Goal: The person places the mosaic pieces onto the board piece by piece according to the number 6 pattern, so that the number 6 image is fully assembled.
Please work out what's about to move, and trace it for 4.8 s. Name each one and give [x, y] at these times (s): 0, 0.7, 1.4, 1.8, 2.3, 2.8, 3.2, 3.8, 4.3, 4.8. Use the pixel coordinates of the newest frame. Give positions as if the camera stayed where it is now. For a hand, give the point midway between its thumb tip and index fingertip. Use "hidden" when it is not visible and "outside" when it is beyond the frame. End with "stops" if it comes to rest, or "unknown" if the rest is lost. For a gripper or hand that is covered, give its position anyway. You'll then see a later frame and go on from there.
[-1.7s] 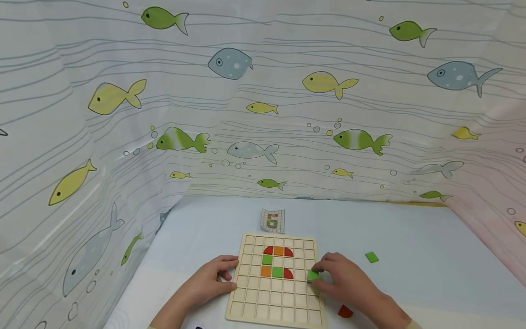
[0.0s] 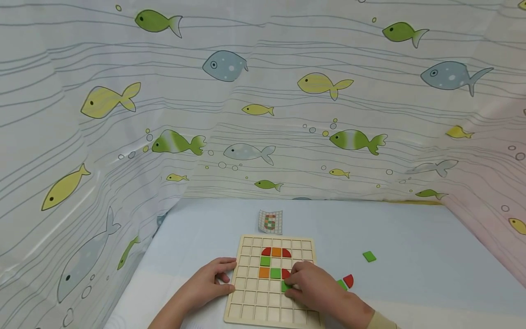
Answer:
red quarter-circle tile: [348, 281] [348, 281] [348, 281] [348, 281] [351, 282] [354, 285] [354, 286] [350, 283] [337, 284] [321, 287]
right hand: [280, 293] [290, 286] [316, 280] [337, 279] [343, 289] [345, 292] [347, 293] [344, 288] [330, 290] [314, 291]

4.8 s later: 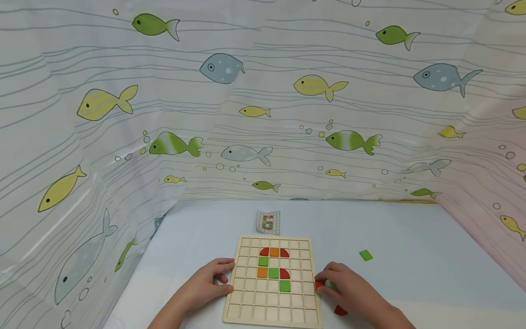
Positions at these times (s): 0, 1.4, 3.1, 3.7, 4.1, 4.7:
red quarter-circle tile: [319, 285] [285, 297] stops
right hand: [312, 290] [278, 303] [302, 286] [321, 286] [329, 287] [333, 287]

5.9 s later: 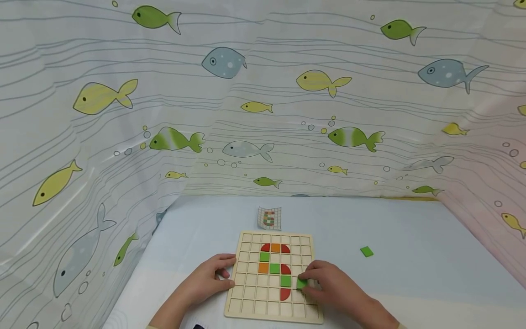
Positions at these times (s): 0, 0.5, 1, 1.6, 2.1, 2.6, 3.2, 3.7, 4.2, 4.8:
green square tile: [302, 284] [286, 289] [276, 293] stops
right hand: [297, 288] [281, 292] [271, 297] [267, 299] [268, 297] [269, 296] [278, 291] [293, 280] [313, 270] [328, 274]

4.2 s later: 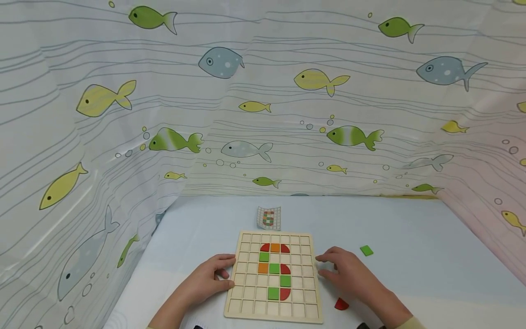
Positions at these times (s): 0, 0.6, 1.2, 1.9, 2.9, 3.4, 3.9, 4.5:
red quarter-circle tile: [341, 304] [341, 304] [341, 304] [339, 305] [337, 300] [332, 286] [309, 279] [282, 278]
right hand: [313, 269] [328, 274] [331, 291] [332, 308] [335, 307] [326, 291] [303, 286] [277, 283]

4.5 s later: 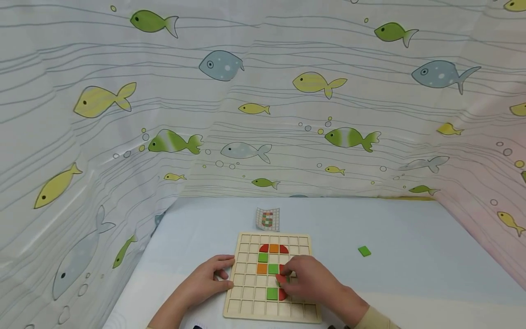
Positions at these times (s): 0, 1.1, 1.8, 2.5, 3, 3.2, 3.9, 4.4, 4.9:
red quarter-circle tile: [281, 278] [261, 289] stops
right hand: [275, 283] [256, 296] [257, 299] [283, 270] [319, 253] [329, 250] [352, 247] [360, 251] [362, 254]

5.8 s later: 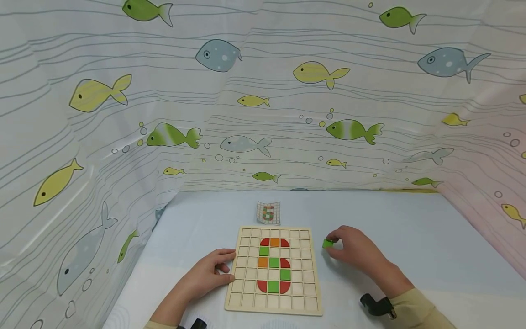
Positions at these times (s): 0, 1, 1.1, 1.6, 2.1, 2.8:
green square tile: [328, 244] [280, 260] [275, 262] [266, 271] [262, 273] [262, 274]
right hand: [323, 249] [275, 264] [271, 266] [260, 274] [255, 278] [255, 279]

